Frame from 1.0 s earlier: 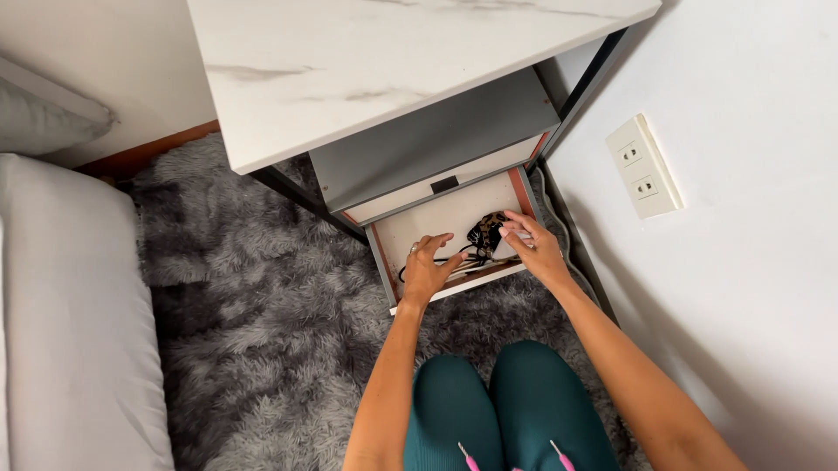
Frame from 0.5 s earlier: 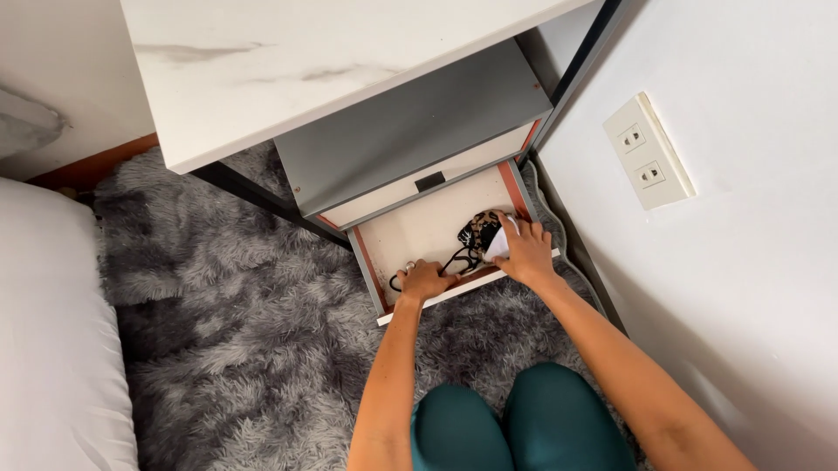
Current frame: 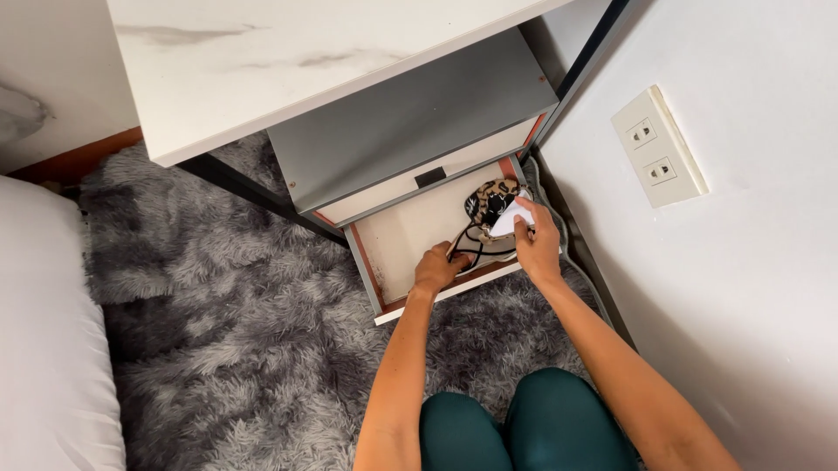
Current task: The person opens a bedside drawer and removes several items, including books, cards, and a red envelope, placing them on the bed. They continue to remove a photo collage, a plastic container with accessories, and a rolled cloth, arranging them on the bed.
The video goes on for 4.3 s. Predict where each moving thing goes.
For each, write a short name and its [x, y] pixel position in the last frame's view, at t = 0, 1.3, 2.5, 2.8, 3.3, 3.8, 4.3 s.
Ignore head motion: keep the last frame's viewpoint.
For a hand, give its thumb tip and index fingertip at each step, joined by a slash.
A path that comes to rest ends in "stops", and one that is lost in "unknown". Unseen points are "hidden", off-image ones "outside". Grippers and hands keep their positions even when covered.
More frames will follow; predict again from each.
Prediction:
bundle of leopard-print cloth, cords and small accessories: [490, 217] [465, 240] [419, 229] [317, 216] hidden hidden hidden
left hand: [470, 257]/[458, 258] [453, 264]/[446, 268] [408, 228]/[408, 246] [265, 222]/[295, 267] unknown
right hand: [521, 216]/[515, 197] [474, 268]/[483, 222] [402, 238]/[425, 224] [316, 244]/[342, 200] unknown

